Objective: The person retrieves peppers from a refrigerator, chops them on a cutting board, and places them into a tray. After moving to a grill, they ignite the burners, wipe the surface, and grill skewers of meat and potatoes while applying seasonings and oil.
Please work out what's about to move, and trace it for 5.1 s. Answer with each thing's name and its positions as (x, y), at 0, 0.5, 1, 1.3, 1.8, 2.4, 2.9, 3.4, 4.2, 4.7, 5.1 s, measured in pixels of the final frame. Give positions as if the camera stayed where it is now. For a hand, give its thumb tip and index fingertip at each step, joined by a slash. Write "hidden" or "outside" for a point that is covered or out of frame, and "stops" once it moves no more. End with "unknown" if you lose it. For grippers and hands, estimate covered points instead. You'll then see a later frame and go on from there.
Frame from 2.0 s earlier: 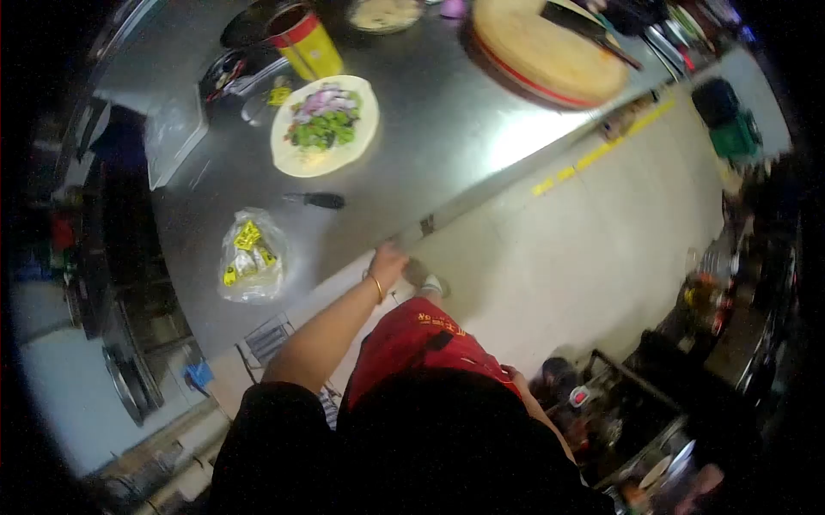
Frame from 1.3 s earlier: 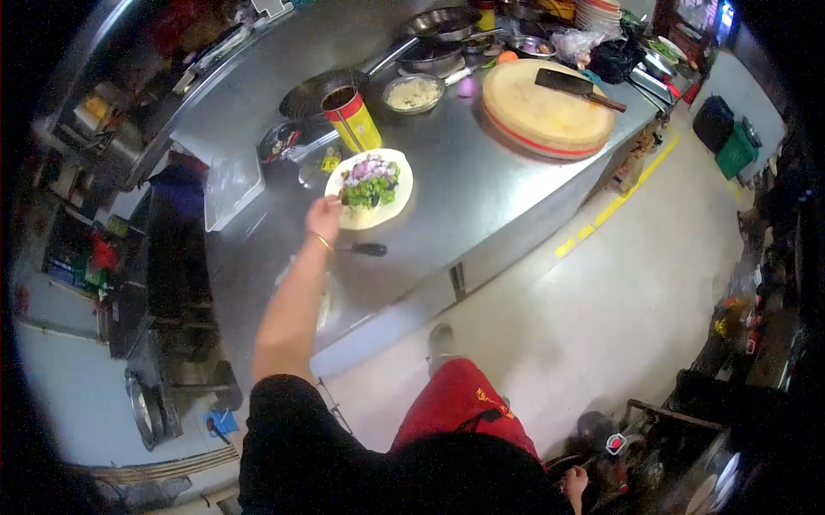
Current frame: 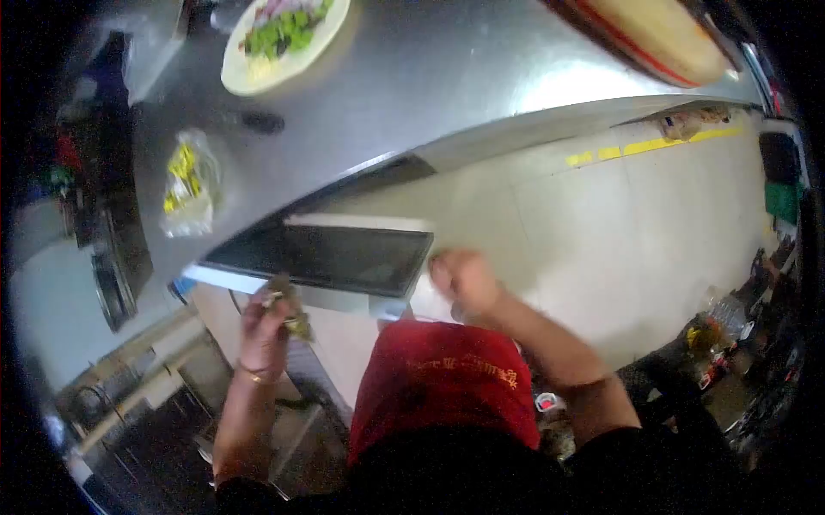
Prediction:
small yellow packet: (291, 315) (343, 233) (345, 171) (337, 154) hidden hidden hidden hidden hidden hidden hidden
steel refrigerator door: (322, 264) (315, 301) (315, 301) (315, 301) (368, 264) (418, 182) stops
steel refrigerator door: (535, 134) (506, 139) (449, 146) (544, 214) (623, 246) (638, 239) stops
red chili pepper: hidden hidden hidden hidden hidden (509, 90) (509, 90) (502, 95) (540, 135) (543, 151) (544, 165)
left hand: (282, 307)/(281, 280) (341, 218)/(340, 217) (342, 171)/(337, 173) (384, 248)/(377, 248) (417, 330)/(428, 309) (452, 87)/(450, 71) (485, 90)/(493, 79) (498, 86)/(498, 74) (546, 108)/(547, 102) (480, 64)/(476, 63) (497, 60)/(493, 57)
right hand: (439, 281)/(434, 267) (421, 179)/(410, 167) (432, 198)/(415, 178) (488, 310)/(480, 293) (612, 368)/(637, 362) (629, 372)/(648, 369) (509, 340)/(515, 329) (490, 337)/(496, 329) (590, 368)/(587, 367) (586, 384)/(587, 387) (587, 386)/(590, 390)

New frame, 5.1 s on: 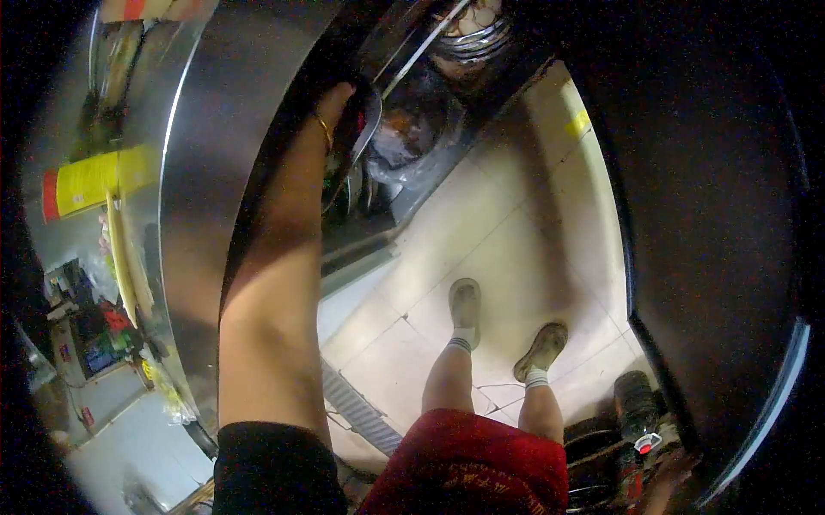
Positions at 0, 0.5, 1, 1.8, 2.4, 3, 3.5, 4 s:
red chili pepper: (366, 267) (368, 316) hidden hidden hidden hidden hidden hidden
left hand: (338, 88)/(336, 88) (360, 241)/(382, 219) unknown

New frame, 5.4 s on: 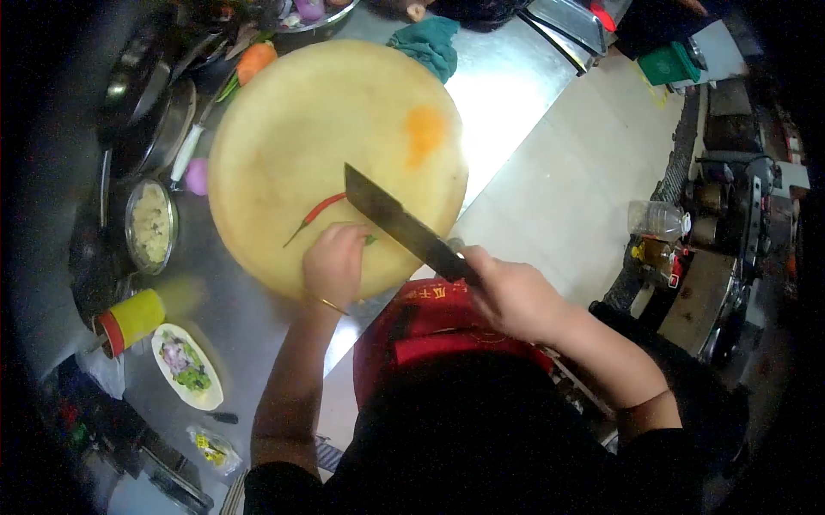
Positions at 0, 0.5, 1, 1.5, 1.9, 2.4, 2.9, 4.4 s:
red chili pepper: (320, 209) (320, 209) (320, 209) (320, 209) (320, 209) (320, 209) (328, 198) (349, 228)
green chili pepper: (369, 238) (378, 213) (376, 214) (378, 233) (381, 192) stops
cleaver: (402, 225) (409, 244) (393, 237) (414, 227) (416, 259) (415, 238) (429, 221) (373, 237)
left hand: (364, 240)/(361, 233) (365, 245)/(361, 238) (362, 250)/(358, 248) (375, 251)/(370, 242) (366, 256)/(360, 255) (341, 239)/(336, 234) (323, 178)/(320, 171) (342, 244)/(344, 237)
right hand: (480, 296)/(466, 265) (505, 324)/(491, 290) (485, 309)/(467, 282) (492, 308)/(488, 269) (515, 336)/(497, 297) (497, 310)/(485, 277) (496, 300)/(492, 266) (483, 305)/(462, 276)

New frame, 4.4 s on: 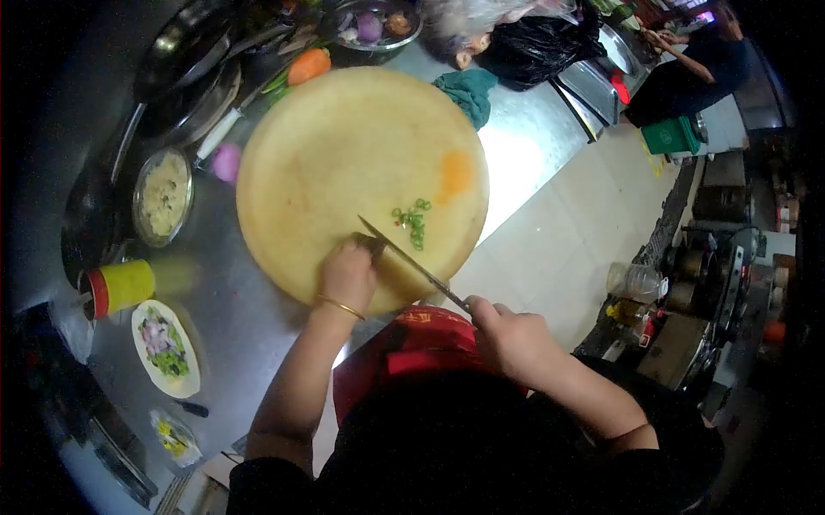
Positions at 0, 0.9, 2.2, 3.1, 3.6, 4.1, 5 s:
red chili pepper: (375, 247) (373, 254) (373, 249) (368, 252) (379, 243) (373, 253) (421, 244)
green chili pepper: (414, 221) (414, 221) (414, 221) (414, 221) (414, 221) (410, 230) (402, 247)
cleaver: (410, 259) (399, 262) (384, 275) (384, 285) (381, 269) (425, 236) (456, 285)
left hand: (365, 260)/(368, 254) (364, 277)/(361, 271) (345, 282)/(344, 279) (344, 285)/(344, 283) (343, 276)/(344, 273) (372, 261)/(349, 221) (407, 285)/(413, 254)
right hand: (490, 332)/(476, 305) (478, 333)/(466, 304) (460, 344)/(450, 315) (459, 348)/(448, 327) (446, 331)/(443, 307) (482, 311)/(482, 288) (543, 311)/(521, 299)

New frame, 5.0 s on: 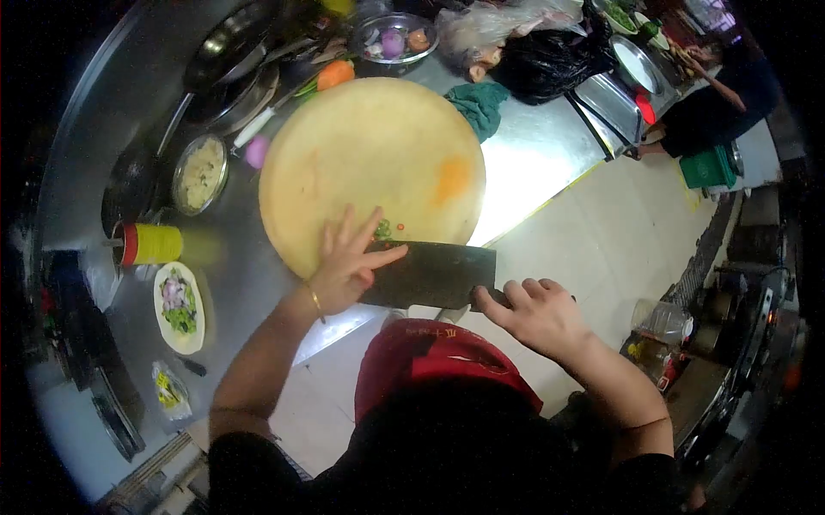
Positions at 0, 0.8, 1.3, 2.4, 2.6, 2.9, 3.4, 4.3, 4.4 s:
red chili pepper: (397, 229) (372, 225) (358, 223) (631, 112) (619, 122) (583, 155) (519, 186) hidden hidden
green chili pepper: (383, 232) (364, 230) (354, 229) (626, 116) (614, 127) (575, 159) (512, 191) hidden hidden
cleaver: (432, 276) (397, 260) (412, 179) (420, 145) stops
rectangular metal tray: (611, 107) (611, 107) (611, 107) (628, 122) (654, 78) outside outside (603, 122) (603, 117)
left hand: (381, 266)/(394, 241) (376, 222)/(359, 210) (338, 207)/(341, 200) (609, 101)/(615, 106) (595, 110)/(601, 113) (553, 144)/(561, 143) (486, 179)/(492, 179) (611, 83)/(613, 90) (619, 96)/(614, 94)
right hand: (514, 311)/(488, 293) (434, 313)/(429, 290) (523, 255)/(518, 221) (667, 132)/(661, 137) (694, 82)/(688, 85) outside outside (637, 110)/(635, 102) (635, 105)/(631, 96)

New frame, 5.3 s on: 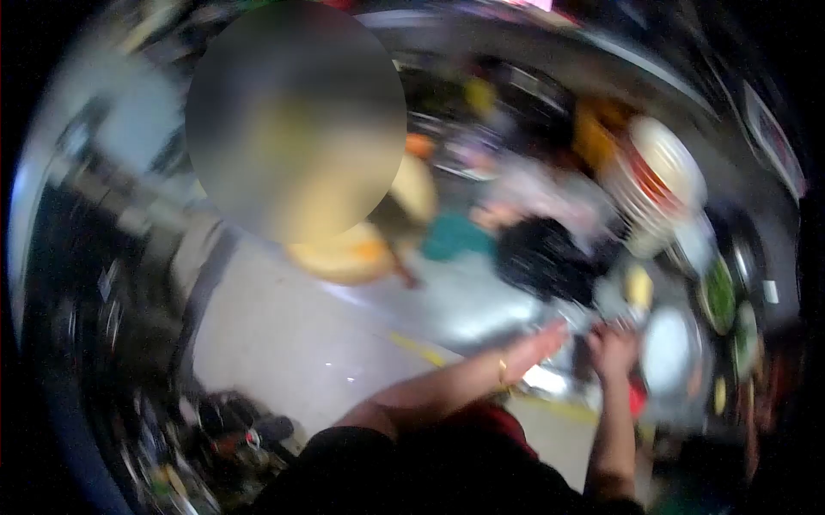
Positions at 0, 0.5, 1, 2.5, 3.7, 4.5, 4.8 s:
left hand: (552, 328)/(564, 324) (280, 422)/(282, 418) (210, 370)/(220, 375) (122, 280)/(129, 283) (97, 273)/(95, 279) (100, 279)/(98, 286) (99, 280)/(97, 286)
right hand: (594, 336)/(602, 329) (330, 363)/(335, 351) (241, 294)/(247, 289) (114, 246)/(114, 246) (108, 288)/(107, 292) (114, 282)/(117, 283) (109, 283)/(111, 283)

